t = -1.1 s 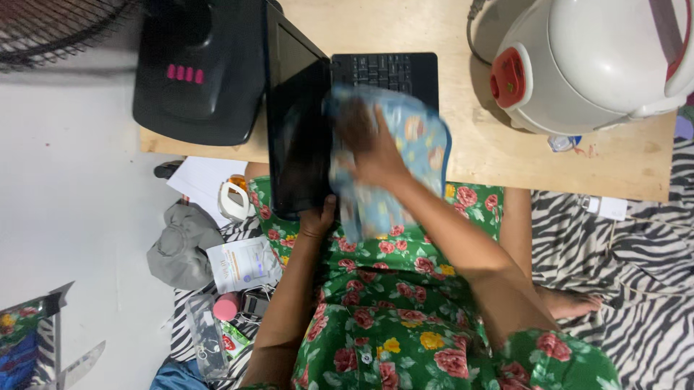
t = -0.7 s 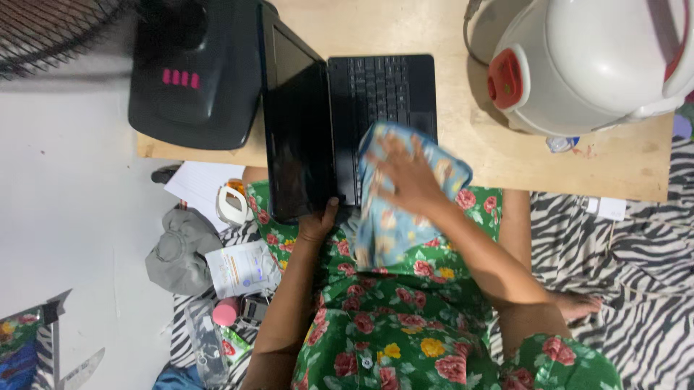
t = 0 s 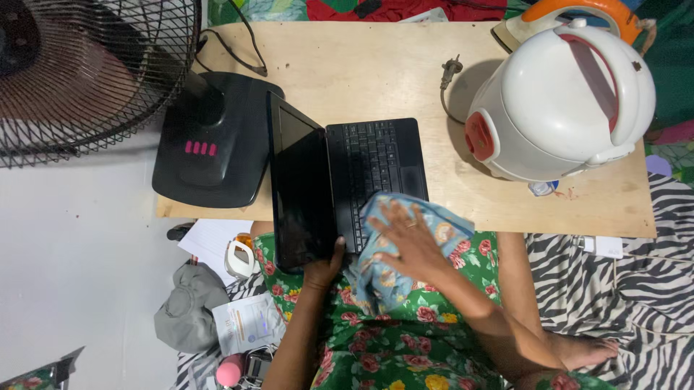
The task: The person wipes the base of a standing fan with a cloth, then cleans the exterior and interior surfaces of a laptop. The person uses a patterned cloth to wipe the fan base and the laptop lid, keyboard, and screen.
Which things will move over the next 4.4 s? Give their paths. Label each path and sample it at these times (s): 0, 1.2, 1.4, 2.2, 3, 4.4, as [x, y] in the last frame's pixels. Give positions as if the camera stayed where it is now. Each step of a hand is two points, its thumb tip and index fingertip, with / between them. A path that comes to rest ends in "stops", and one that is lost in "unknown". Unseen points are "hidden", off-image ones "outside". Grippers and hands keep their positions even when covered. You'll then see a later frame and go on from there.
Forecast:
blue patterned cloth: [403, 249] [399, 201] [384, 205] [396, 202] [394, 251] [384, 254]
left hand: [343, 241]/[332, 228] [341, 243]/[326, 224] [337, 243]/[326, 225] [345, 242]/[330, 224] [337, 245]/[326, 227] [341, 257]/[331, 234]
right hand: [374, 255]/[369, 218] [376, 163]/[383, 130] [343, 193]/[343, 157] [370, 168]/[378, 133] [361, 253]/[356, 220] [350, 262]/[345, 224]

